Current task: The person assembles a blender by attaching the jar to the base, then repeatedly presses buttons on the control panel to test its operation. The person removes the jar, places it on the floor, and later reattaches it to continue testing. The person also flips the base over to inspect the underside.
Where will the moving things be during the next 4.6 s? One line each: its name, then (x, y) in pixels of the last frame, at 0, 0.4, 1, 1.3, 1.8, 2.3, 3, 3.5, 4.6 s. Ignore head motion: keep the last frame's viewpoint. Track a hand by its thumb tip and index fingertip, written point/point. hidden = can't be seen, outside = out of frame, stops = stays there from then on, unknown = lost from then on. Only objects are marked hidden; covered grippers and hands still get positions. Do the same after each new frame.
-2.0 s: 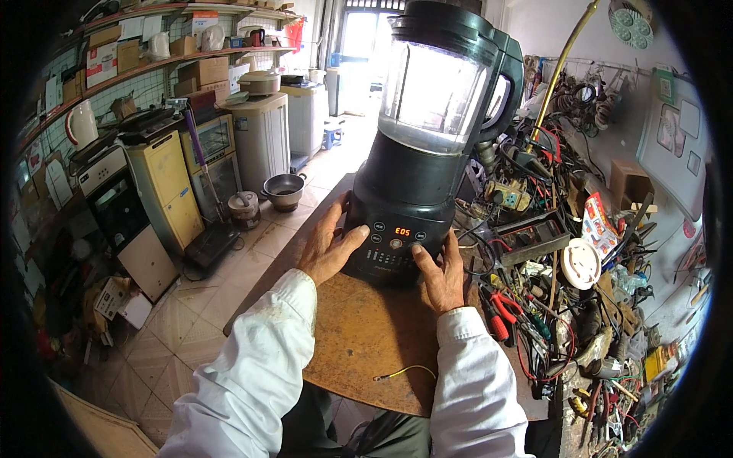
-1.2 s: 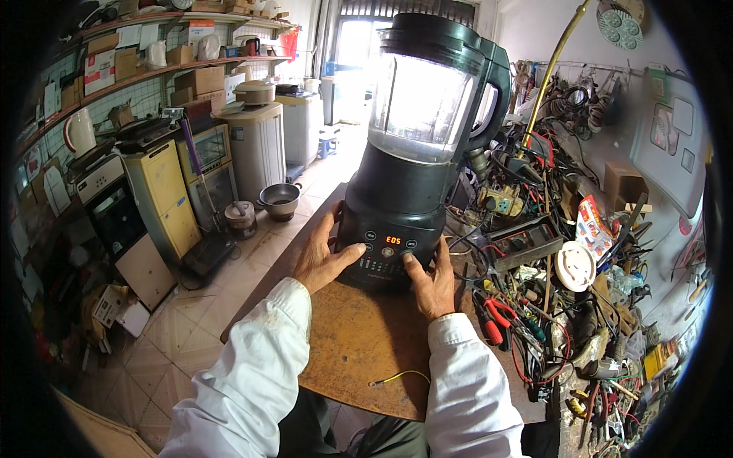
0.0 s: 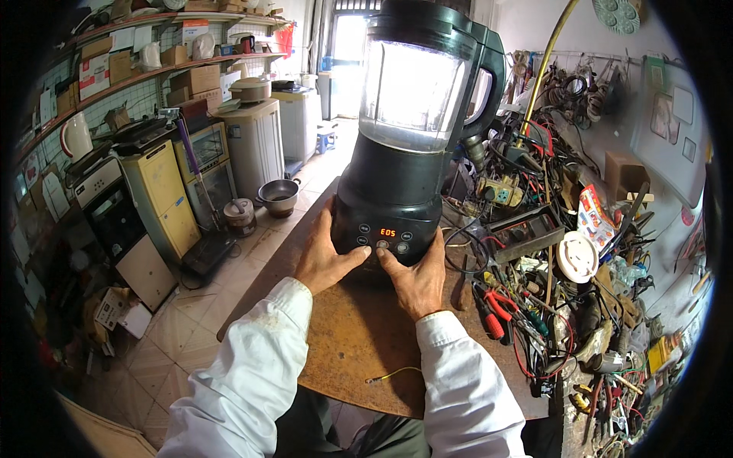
left hand: (366, 250)/(333, 195) (363, 250)/(333, 195) (361, 248)/(335, 196) (359, 248)/(334, 198) (359, 248)/(334, 196) (358, 248)/(335, 196) (351, 246)/(334, 194) stops
right hand: (380, 252)/(434, 223) (378, 254)/(434, 224) (383, 247)/(431, 224) (382, 247)/(431, 224) (383, 248)/(432, 224) (382, 247)/(424, 223) (406, 244)/(431, 227) (418, 246)/(434, 227) (404, 249)/(431, 228)

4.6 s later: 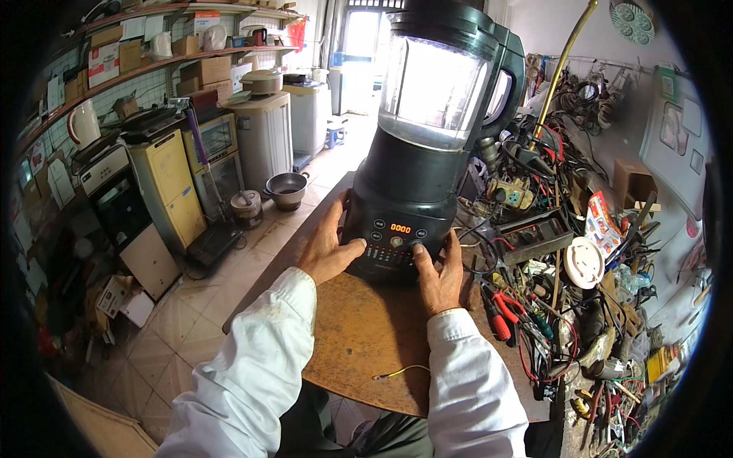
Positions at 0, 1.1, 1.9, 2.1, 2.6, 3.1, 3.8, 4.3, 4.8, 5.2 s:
right hand: (415, 247)/(442, 227) (414, 244)/(441, 224) (414, 244)/(439, 224) (415, 244)/(438, 223) (415, 244)/(440, 224) (415, 245)/(440, 225) (397, 243)/(440, 223) unknown

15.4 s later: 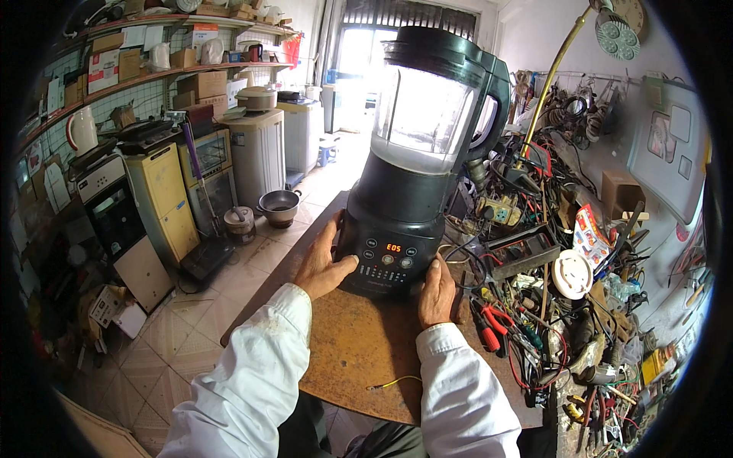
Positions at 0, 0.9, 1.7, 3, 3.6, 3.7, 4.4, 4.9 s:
right hand: (436, 260)/(432, 249) (436, 260)/(432, 250) (436, 260)/(431, 250) (437, 237)/(445, 220) (489, 108)/(484, 109) (490, 105)/(487, 109) (490, 104)/(492, 113) (493, 103)/(494, 112)

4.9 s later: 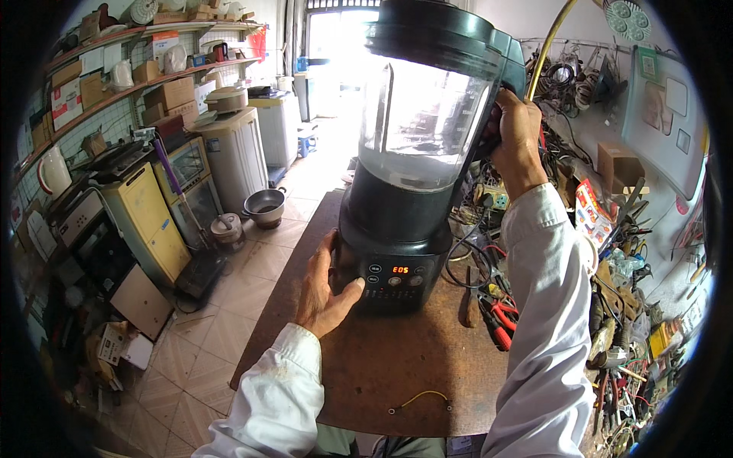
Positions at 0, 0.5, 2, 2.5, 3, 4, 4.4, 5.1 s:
clear blender jar with black lid and handle: (424, 127) (425, 96) (217, 450) (205, 444) (213, 443) (248, 453) outside (222, 455)
left hand: (356, 282)/(330, 231) (357, 282)/(331, 230) outside/(163, 433) (162, 457)/(159, 434) outside outside outside outside
right hand: (491, 87)/(492, 99) (504, 54)/(508, 69) outside outside outside outside outside outside

